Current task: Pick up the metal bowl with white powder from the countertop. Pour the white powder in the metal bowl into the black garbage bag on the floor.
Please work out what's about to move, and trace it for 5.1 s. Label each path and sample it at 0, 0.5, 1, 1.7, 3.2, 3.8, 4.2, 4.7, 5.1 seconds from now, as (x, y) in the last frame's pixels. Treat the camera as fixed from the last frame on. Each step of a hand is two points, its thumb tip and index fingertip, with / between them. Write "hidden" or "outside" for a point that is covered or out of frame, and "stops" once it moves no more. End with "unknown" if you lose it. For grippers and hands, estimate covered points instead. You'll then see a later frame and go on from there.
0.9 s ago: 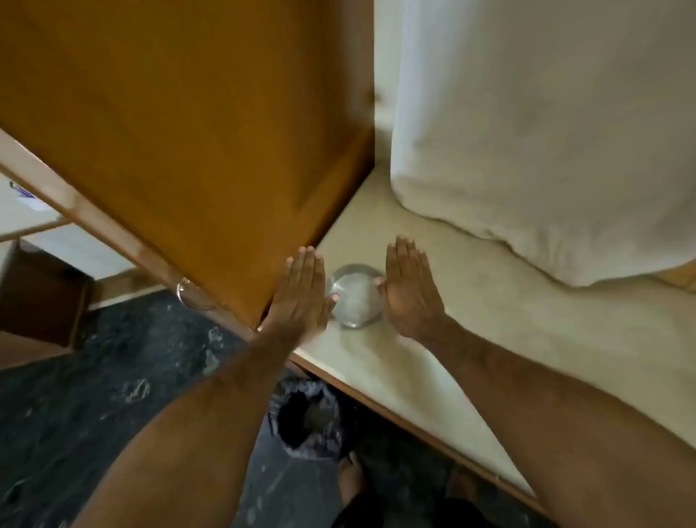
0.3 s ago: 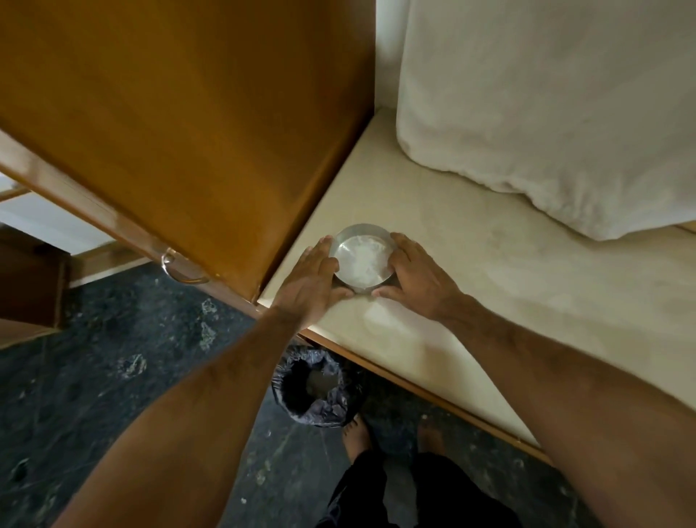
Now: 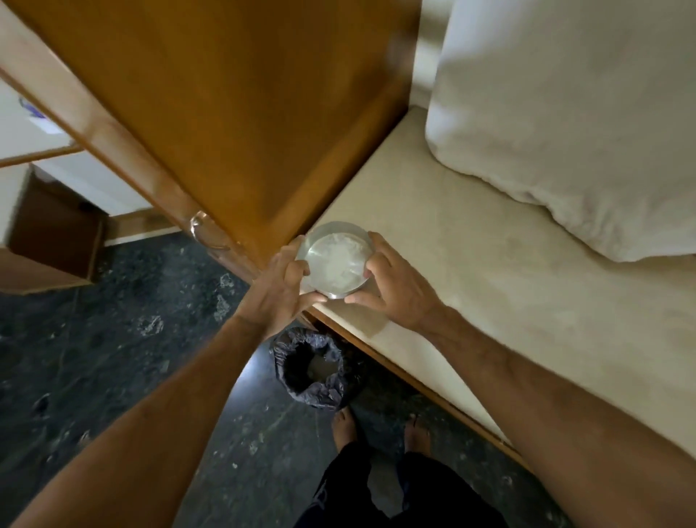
round metal bowl: (337, 260) (289, 382) (310, 364) (314, 361) (313, 362) (319, 363) (321, 369) (318, 363) (323, 368)
left hand: (322, 302)/(300, 278) (277, 426)/(265, 399) (302, 362)/(296, 367) (292, 346)/(303, 360) (290, 360)/(302, 361) (299, 366)/(309, 365) (301, 361)/(312, 363) (294, 364)/(306, 364) (301, 368)/(312, 367)
right hand: (349, 301)/(371, 279) (298, 418)/(316, 396) (314, 368)/(322, 359) (315, 359)/(323, 352) (312, 382)/(316, 347) (304, 403)/(302, 364) (297, 398)/(299, 359) (310, 404)/(313, 366) (298, 399)/(303, 362)

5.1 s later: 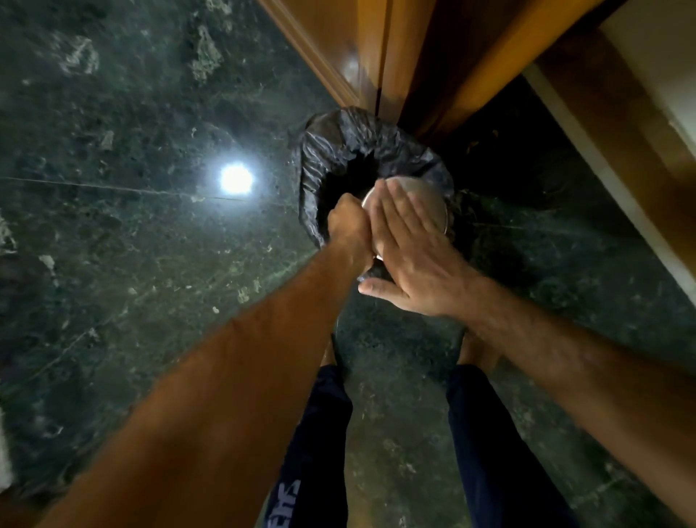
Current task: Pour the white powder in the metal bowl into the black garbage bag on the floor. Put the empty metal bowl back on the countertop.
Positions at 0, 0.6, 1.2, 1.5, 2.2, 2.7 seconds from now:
round metal bowl: (405, 218) (399, 224) (411, 199) hidden hidden hidden
left hand: (357, 205)/(380, 209) (355, 191)/(369, 208) (354, 169)/(371, 155) unknown
right hand: (352, 272)/(378, 190) (452, 173)/(435, 217) (443, 224)/(443, 162) unknown

